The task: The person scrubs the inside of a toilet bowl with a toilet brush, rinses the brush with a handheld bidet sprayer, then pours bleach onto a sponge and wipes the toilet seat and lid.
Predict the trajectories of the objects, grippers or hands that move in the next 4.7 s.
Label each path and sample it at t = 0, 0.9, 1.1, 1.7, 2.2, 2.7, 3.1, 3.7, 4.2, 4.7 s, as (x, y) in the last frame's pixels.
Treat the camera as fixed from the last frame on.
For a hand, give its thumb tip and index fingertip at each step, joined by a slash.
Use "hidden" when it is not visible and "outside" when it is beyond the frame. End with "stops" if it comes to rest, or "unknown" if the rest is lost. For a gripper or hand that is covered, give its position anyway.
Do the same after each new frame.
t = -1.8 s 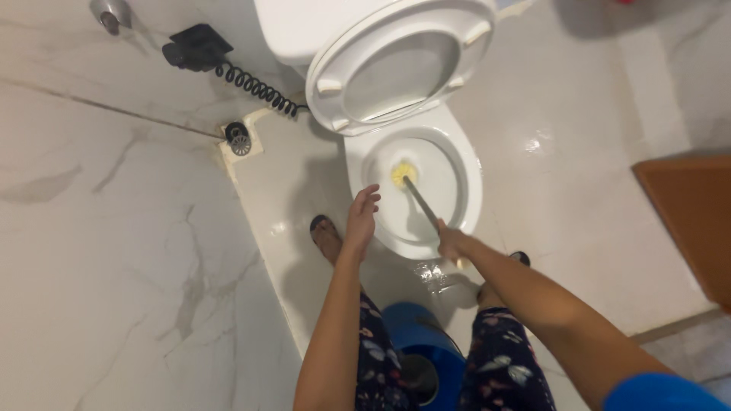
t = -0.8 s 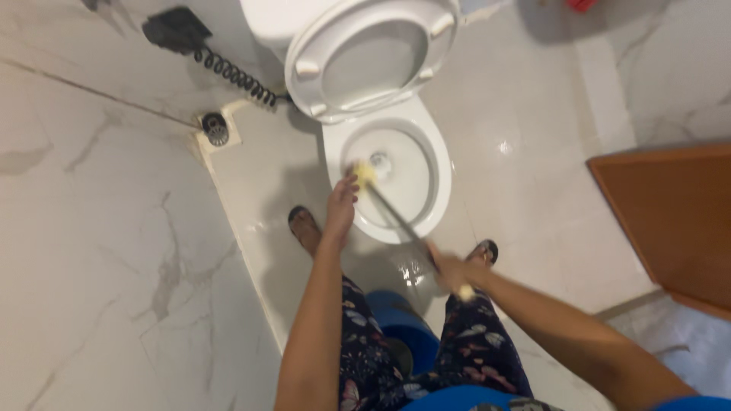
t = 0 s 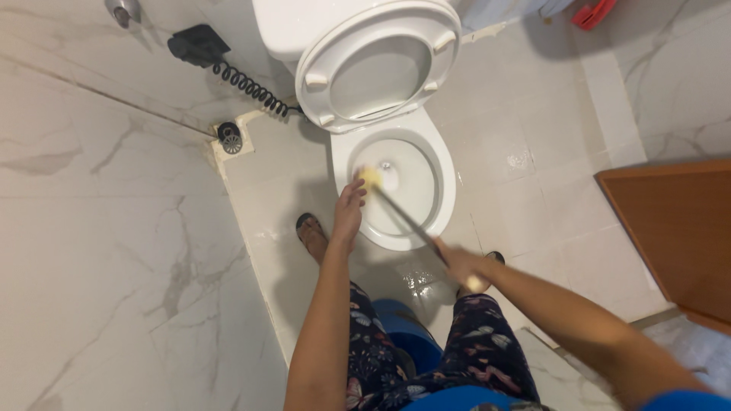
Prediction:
toilet brush with yellow bristles: (417, 228) (403, 224) (410, 230) (405, 224) (408, 216) (409, 193) (466, 216) (424, 241) (438, 200) (471, 241)
left hand: (357, 196)/(363, 184) (384, 192)/(382, 179) (383, 190)/(382, 174) (380, 186)/(378, 171) (368, 196)/(367, 180) (363, 202)/(363, 187) (370, 197)/(370, 183) (374, 202)/(376, 188) (370, 198)/(372, 183) (376, 195)/(379, 181)
right hand: (445, 274)/(431, 240) (426, 272)/(420, 237) (439, 274)/(424, 239) (429, 276)/(419, 238) (427, 259)/(422, 229) (417, 203)/(423, 204) (491, 236)/(483, 226) (462, 283)/(442, 246) (449, 233)/(448, 211) (526, 272)/(498, 250)

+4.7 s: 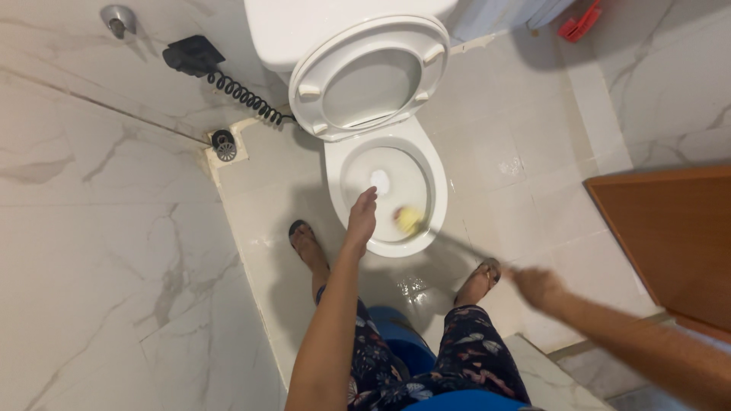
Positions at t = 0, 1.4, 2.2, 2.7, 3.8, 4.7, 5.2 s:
toilet brush with yellow bristles: (467, 249) (402, 220) (404, 232) (413, 206) (487, 197) (421, 170) (414, 179)
left hand: (372, 202)/(374, 188) (359, 196)/(362, 182) (363, 197)/(367, 186) (382, 197)/(384, 182) (370, 226)/(366, 211) (385, 211)/(378, 195) (398, 183)/(389, 166)
right hand: (522, 280)/(494, 258) (413, 258)/(411, 228) (420, 273)/(420, 241) (433, 236)/(425, 224) (534, 212)/(504, 196) (448, 194)/(433, 187) (440, 203)/(427, 189)

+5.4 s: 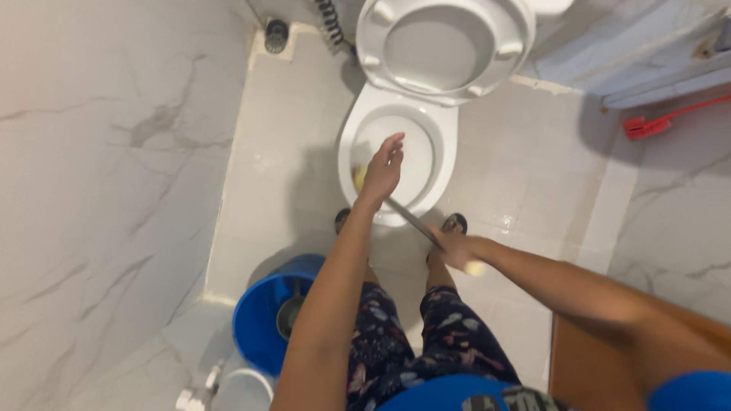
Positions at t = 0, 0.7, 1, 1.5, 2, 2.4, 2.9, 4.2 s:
toilet brush with yellow bristles: (413, 220) (457, 248) (404, 191) (410, 196) (407, 193) (423, 250) (440, 217) (400, 186)
left hand: (399, 151)/(402, 133) (405, 147)/(410, 129) (406, 148)/(413, 130) (408, 165)/(414, 151) (404, 169)/(409, 154) (407, 158)/(413, 146) (384, 140)/(395, 132) (372, 147)/(382, 140)
right hand: (441, 255)/(423, 222) (498, 289)/(468, 256) (412, 238)/(411, 202) (418, 244)/(421, 210) (418, 243)/(415, 209) (437, 294)/(431, 255) (428, 242)/(441, 230) (380, 239)/(396, 215)

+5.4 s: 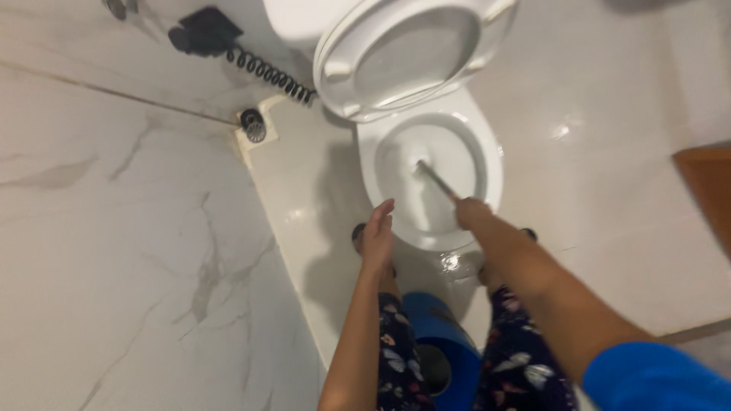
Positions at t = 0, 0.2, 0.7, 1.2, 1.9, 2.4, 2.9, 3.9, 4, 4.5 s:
toilet brush with yellow bristles: (445, 188) (456, 203) (434, 250) (446, 254) (429, 188) (438, 177) (441, 192) (435, 194) (435, 192) (437, 187)
left hand: (387, 217)/(389, 201) (379, 217)/(383, 203) (385, 227)/(389, 210) (393, 229)/(398, 212) (388, 225)/(392, 210) (383, 215)/(385, 199) (438, 208)/(436, 214) (448, 204)/(446, 204) (450, 203)/(450, 205) (455, 198)/(452, 204)
right hand: (458, 215)/(457, 189) (480, 235)/(476, 205) (452, 301)/(447, 260) (479, 312)/(464, 271) (425, 205)/(434, 196) (449, 179)/(455, 185) (449, 204)/(453, 205) (443, 204)/(437, 199) (444, 207)/(437, 204) (450, 202)/(441, 214)

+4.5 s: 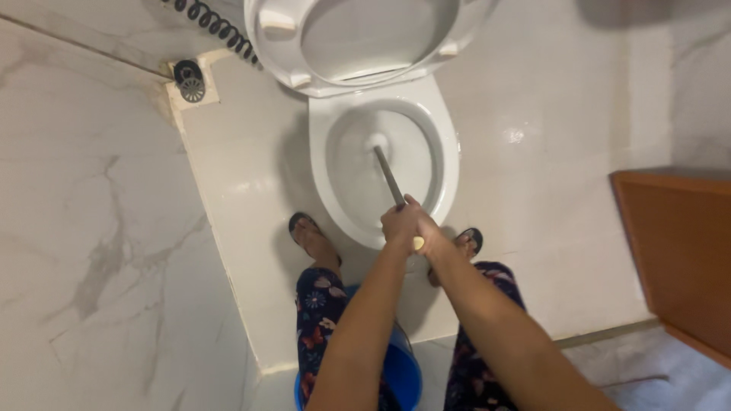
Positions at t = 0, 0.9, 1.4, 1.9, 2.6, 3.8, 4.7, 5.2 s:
toilet brush with yellow bristles: (395, 192) (387, 224) (432, 253) (419, 274) (405, 272) (416, 201) (494, 256) (429, 289)
left hand: (413, 207)/(410, 213) (408, 266)/(393, 248) (444, 282)/(443, 276) (449, 288)/(448, 277) (424, 284)/(423, 275) (391, 224)/(390, 216) (319, 243)/(320, 231) (324, 229)/(323, 215)
right hand: (408, 210)/(396, 222) (399, 280)/(395, 255) (436, 293)/(439, 266) (436, 301)/(426, 277) (419, 297)/(409, 285) (422, 252)/(425, 215) (548, 296)/(511, 262) (455, 331)/(444, 285)

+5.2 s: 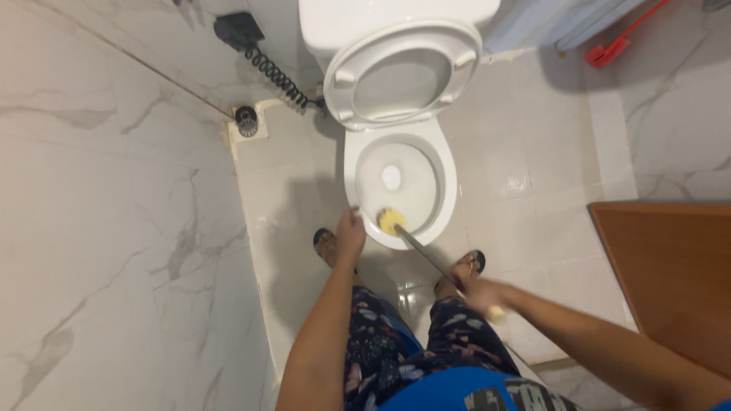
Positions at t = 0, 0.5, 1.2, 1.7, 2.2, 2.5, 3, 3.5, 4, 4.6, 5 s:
toilet brush with yellow bristles: (439, 265) (438, 246) (417, 224) (409, 228) (481, 191) (472, 255) (395, 199) (388, 198) (381, 224) (392, 273) (407, 285)
black bidet sprayer with coiled hose: (234, 33) (234, 33) (234, 33) (234, 33) (234, 33) (234, 33) (234, 33) (246, 40) (272, 65) (393, 181) (385, 187)
left hand: (358, 216)/(356, 207) (390, 183)/(391, 171) (350, 200)/(349, 191) (353, 208)/(353, 198) (351, 205)/(352, 194) (342, 177)/(342, 168) (288, 110)/(283, 98) (272, 73)/(241, 49) (286, 108)/(282, 88) (392, 193)/(389, 190) (374, 198)/(379, 178)
right hand: (461, 294)/(450, 262) (460, 277)/(441, 247) (436, 265)/(429, 229) (429, 276)/(424, 240) (526, 234)/(500, 206) (499, 292)/(485, 258) (396, 238)/(405, 214) (376, 221)/(394, 211) (370, 253)/(387, 241) (383, 309)/(395, 287) (398, 321)/(408, 297)

